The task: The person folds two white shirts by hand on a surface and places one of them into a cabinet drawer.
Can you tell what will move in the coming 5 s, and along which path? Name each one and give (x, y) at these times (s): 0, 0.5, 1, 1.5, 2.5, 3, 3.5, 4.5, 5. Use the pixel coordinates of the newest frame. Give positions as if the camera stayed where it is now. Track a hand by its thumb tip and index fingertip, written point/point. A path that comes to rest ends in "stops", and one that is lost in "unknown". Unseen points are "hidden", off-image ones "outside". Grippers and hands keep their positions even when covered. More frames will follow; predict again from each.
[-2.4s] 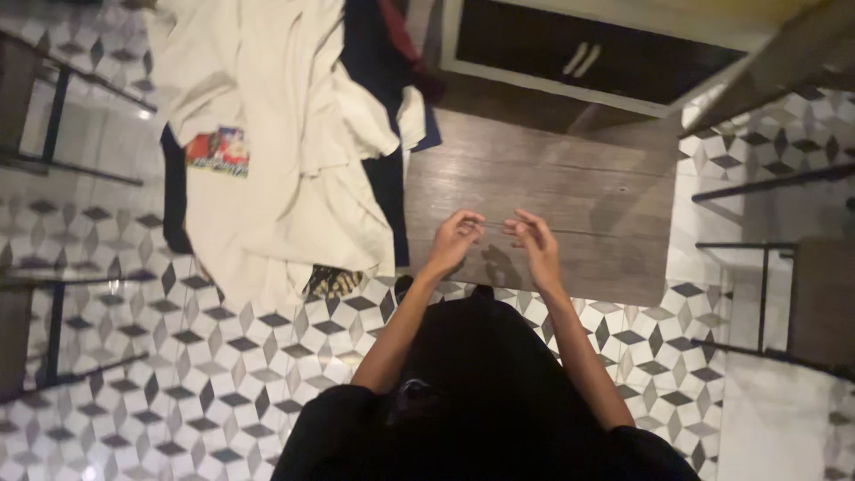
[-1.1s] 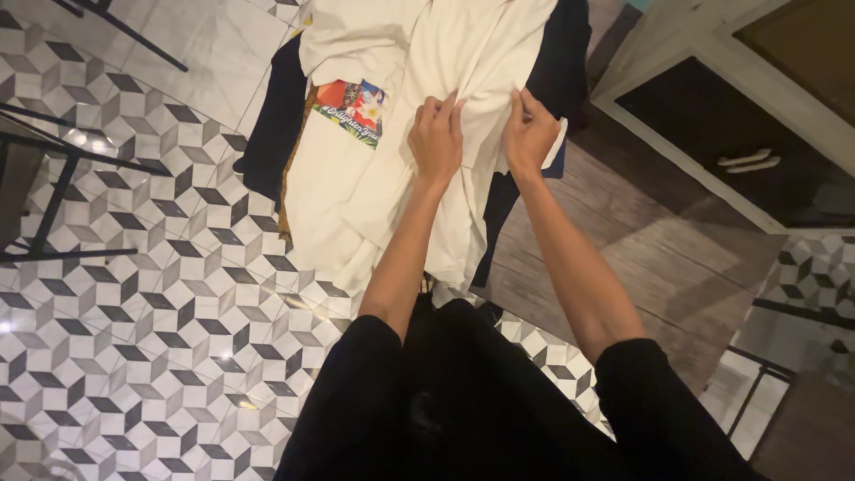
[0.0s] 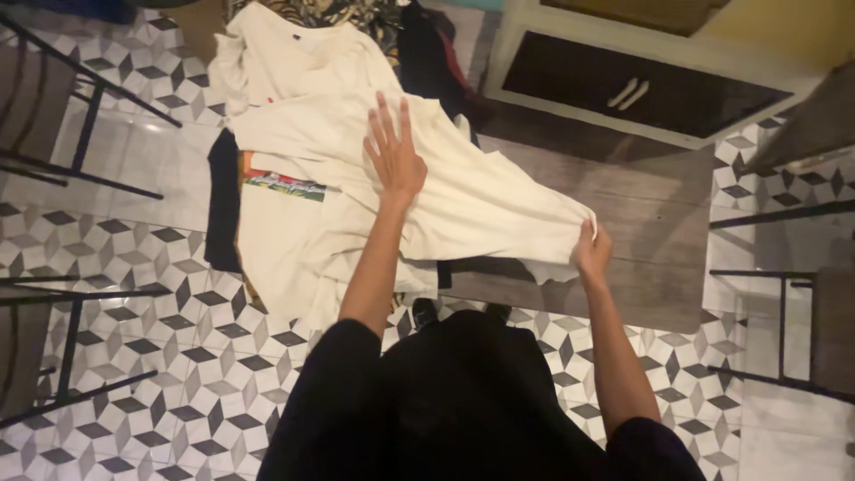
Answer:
plain white T-shirt: (434, 187) (474, 206) (509, 237) (506, 256) (486, 253) (549, 233) (709, 291) (564, 256) (574, 206)
left hand: (404, 152)/(396, 99) (445, 146)/(449, 132) (470, 167)/(477, 146) (493, 198)/(501, 185) (447, 178)/(454, 163) (504, 173)/(507, 146) (629, 173)/(634, 147) (549, 232)/(525, 203) (478, 200)/(459, 194)
right hand: (585, 219)/(581, 221) (635, 231)/(627, 233) (675, 237)/(663, 233) (648, 240)/(649, 241) (622, 264)/(620, 255) (662, 267)/(671, 262) (812, 361)/outside (602, 263)/(614, 260) (656, 266)/(705, 257)

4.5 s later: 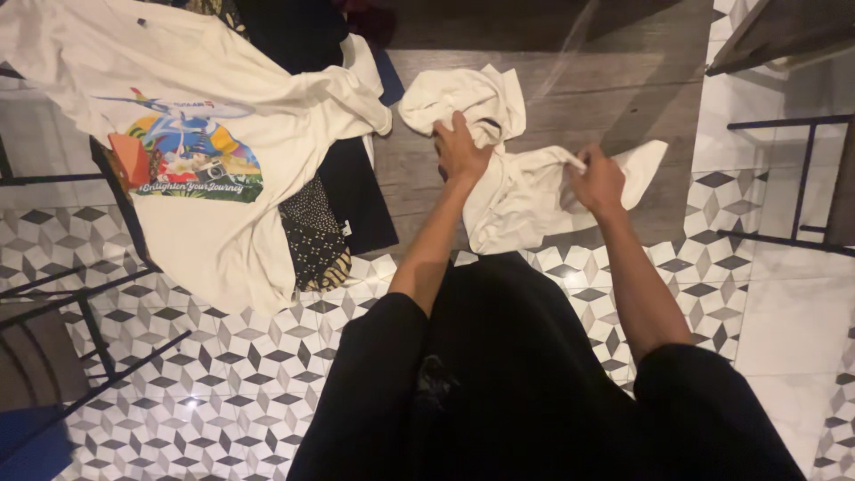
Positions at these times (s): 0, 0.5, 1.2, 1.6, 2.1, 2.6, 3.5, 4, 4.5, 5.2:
plain white T-shirt: (514, 171) (520, 106) (521, 121) (519, 132) (526, 156) (521, 155) (502, 139) (490, 121) (498, 127) (521, 138)
left hand: (493, 144)/(460, 112) (410, 113)/(389, 109) (436, 159)/(401, 151) (450, 214)/(440, 196) (437, 248)/(402, 212) (469, 231)/(456, 190) (467, 41)/outside (471, 49)/(455, 36) (458, 105)/(446, 50) (462, 109)/(450, 56)
right hand: (564, 167)/(578, 162) (622, 168)/(682, 150) (622, 179)/(637, 171) (580, 213)/(611, 196) (609, 218)/(639, 211) (588, 226)/(643, 197) (550, 39)/(563, 20) (525, 14)/outside (579, 74)/(612, 38) (645, 94)/(661, 69)

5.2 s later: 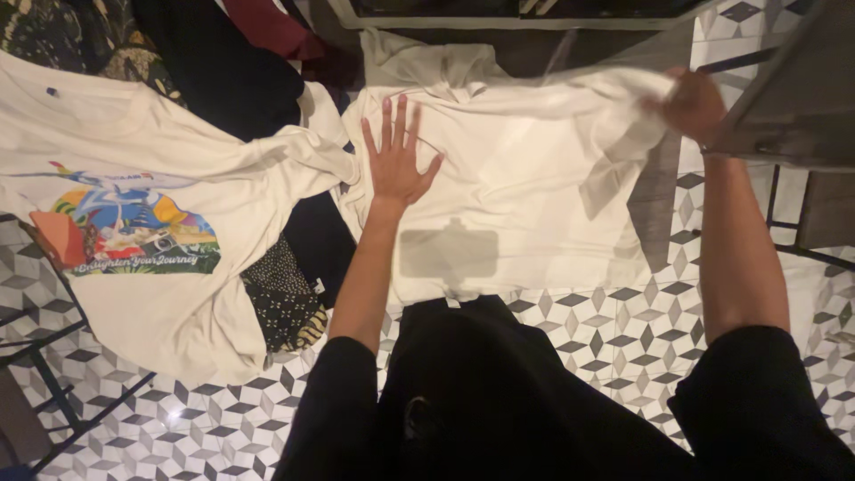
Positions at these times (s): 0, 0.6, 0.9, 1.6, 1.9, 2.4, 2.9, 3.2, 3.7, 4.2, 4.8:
plain white T-shirt: (508, 180) (509, 184) (512, 166) (512, 189) (504, 189) (520, 179) (524, 162) (523, 166) (523, 190) (501, 196) (472, 188)
left hand: (444, 160)/(425, 108) (464, 118)/(463, 80) (489, 176)/(496, 136) (506, 209)/(508, 173) (484, 169)/(468, 127) (457, 132)/(444, 91) (468, 183)/(455, 141) (454, 208)/(448, 175) (454, 265)/(433, 241) (364, 227)/(354, 206) (359, 202)/(347, 174)
right hand: (634, 123)/(649, 95) (571, 159)/(609, 117) (621, 186)/(673, 186) (652, 245)/(661, 238) (681, 190)/(697, 194) (666, 113)/(679, 102) (604, 150)/(657, 123) (586, 235)/(612, 205) (501, 266)/(520, 224) (476, 280)/(499, 227) (460, 221)/(476, 184)

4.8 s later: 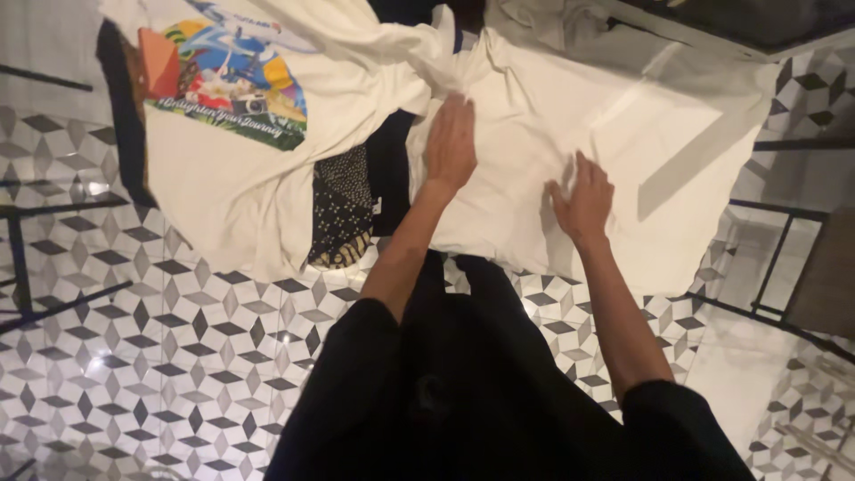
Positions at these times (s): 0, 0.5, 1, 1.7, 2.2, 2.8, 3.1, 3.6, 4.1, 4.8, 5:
plain white T-shirt: (581, 154) (574, 162) (564, 166) (572, 149) (578, 158) (590, 147) (600, 154) (609, 160) (596, 190) (583, 210) (576, 210)
left hand: (463, 136)/(464, 104) (499, 65)/(502, 26) (490, 46)/(491, 30) (496, 28)/outside (507, 32)/(522, 9) (525, 137)/(529, 94) (509, 136)/(514, 98) (501, 236)/(501, 199) (431, 279)/(431, 273) (451, 302)/(450, 287) (441, 305)/(438, 295)
right hand: (550, 187)/(580, 154) (547, 94)/(560, 61) (556, 75)/(558, 59) (635, 91)/(669, 72) (644, 122)/(689, 105) (584, 152)/(626, 121) (589, 205)/(622, 176) (548, 239)/(581, 211) (603, 290)/(607, 294) (507, 301)/(509, 287) (506, 308)/(505, 304)

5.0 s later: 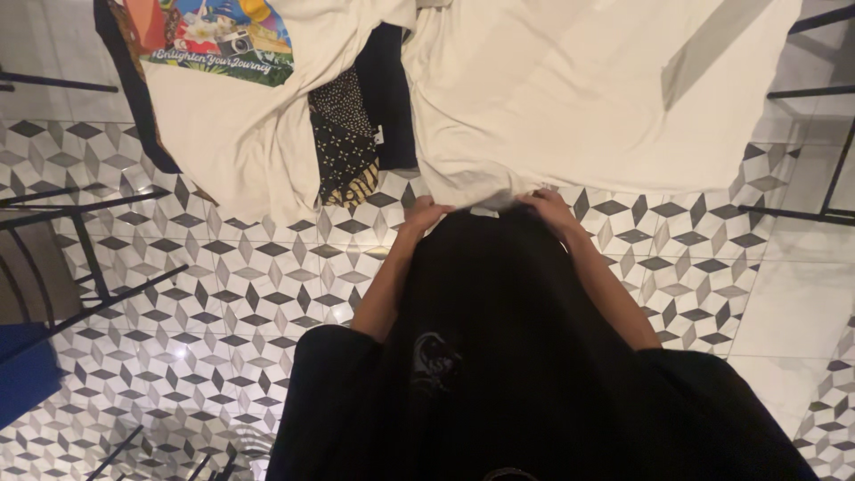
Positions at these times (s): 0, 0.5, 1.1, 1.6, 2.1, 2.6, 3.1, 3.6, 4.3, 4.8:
plain white T-shirt: (581, 73) (585, 64) (593, 58) (590, 56) (596, 54) (596, 61) stops
left hand: (454, 207)/(451, 200) (450, 177)/(435, 164) (454, 175)/(460, 146) (458, 176)/(459, 157) (443, 182)/(451, 168) (440, 144)/(437, 153) (466, 148)/(466, 147) (465, 129)/(470, 115) (458, 105)/(450, 96) (459, 98)/(458, 97)
right hand: (520, 196)/(521, 198) (536, 204)/(562, 160) (539, 190)/(545, 156) (548, 182)/(545, 165) (543, 182)/(550, 170) (544, 179)/(538, 152) (553, 145)/(544, 139) (544, 133)/(542, 134) (552, 123)/(548, 116) (549, 120)/(545, 129)

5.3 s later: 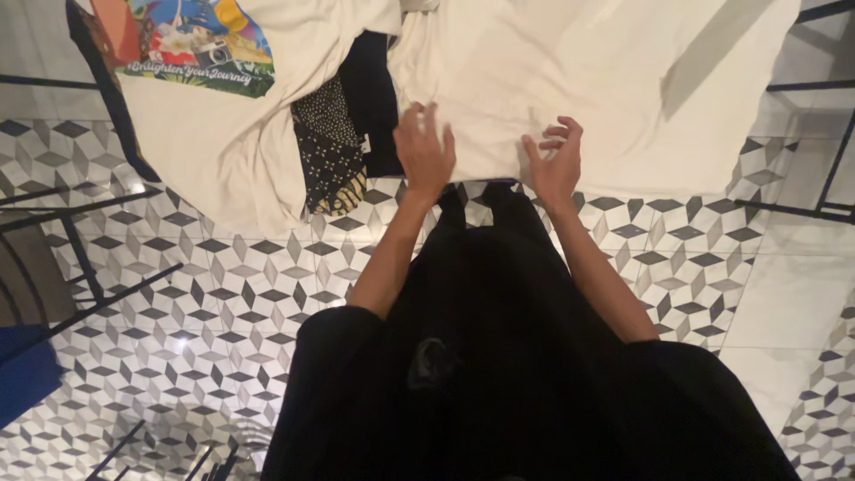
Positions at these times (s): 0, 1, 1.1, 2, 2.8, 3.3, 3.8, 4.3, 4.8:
plain white T-shirt: (577, 73) (571, 70) (572, 64) (567, 34) (553, 68) (560, 67) (563, 57) (557, 66) (566, 47)
left hand: (448, 124)/(432, 101) (467, 142)/(479, 107) (453, 130)/(466, 95) outside outside (460, 6)/outside outside outside outside
right hand: (526, 139)/(558, 120) (494, 163)/(508, 121) (495, 160)/(509, 117) outside outside outside outside outside outside

